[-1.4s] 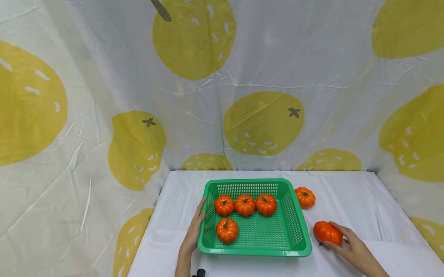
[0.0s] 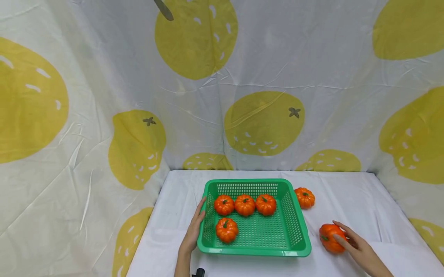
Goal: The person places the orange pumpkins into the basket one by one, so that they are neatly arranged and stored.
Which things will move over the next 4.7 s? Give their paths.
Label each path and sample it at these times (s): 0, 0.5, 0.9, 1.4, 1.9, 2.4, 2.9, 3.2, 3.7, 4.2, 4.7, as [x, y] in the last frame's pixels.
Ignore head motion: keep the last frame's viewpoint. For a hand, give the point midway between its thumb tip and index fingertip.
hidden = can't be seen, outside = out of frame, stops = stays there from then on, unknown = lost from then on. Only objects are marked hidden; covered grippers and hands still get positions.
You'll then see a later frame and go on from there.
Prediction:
small orange pumpkin: [333, 239] [340, 238] [341, 239] [334, 236] [324, 215] [295, 203] [269, 216] [263, 220] [253, 228] [253, 231] [251, 232]
right hand: [339, 228] [354, 230] [358, 233] [340, 234] [329, 214] [300, 203] [272, 214] unknown

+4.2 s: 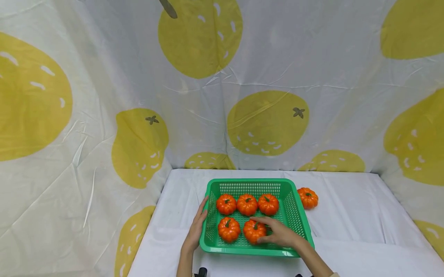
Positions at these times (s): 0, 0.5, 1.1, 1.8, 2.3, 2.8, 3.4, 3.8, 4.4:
small orange pumpkin: [307, 199] [307, 199] [307, 199] [307, 199] [307, 199] [308, 198] [309, 200] [324, 221] [323, 220]
right hand: [257, 230] [258, 230] [254, 228] [297, 203] [324, 200] [312, 195] [310, 198] [324, 217] [327, 219]

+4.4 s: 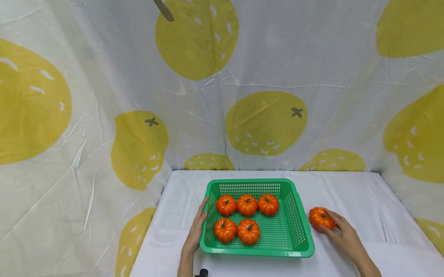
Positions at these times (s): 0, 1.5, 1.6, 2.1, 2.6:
small orange pumpkin: [322, 219] [286, 209] [281, 212] [275, 224] [272, 229]
right hand: [327, 219] [289, 209] [284, 213] [275, 227] [272, 232]

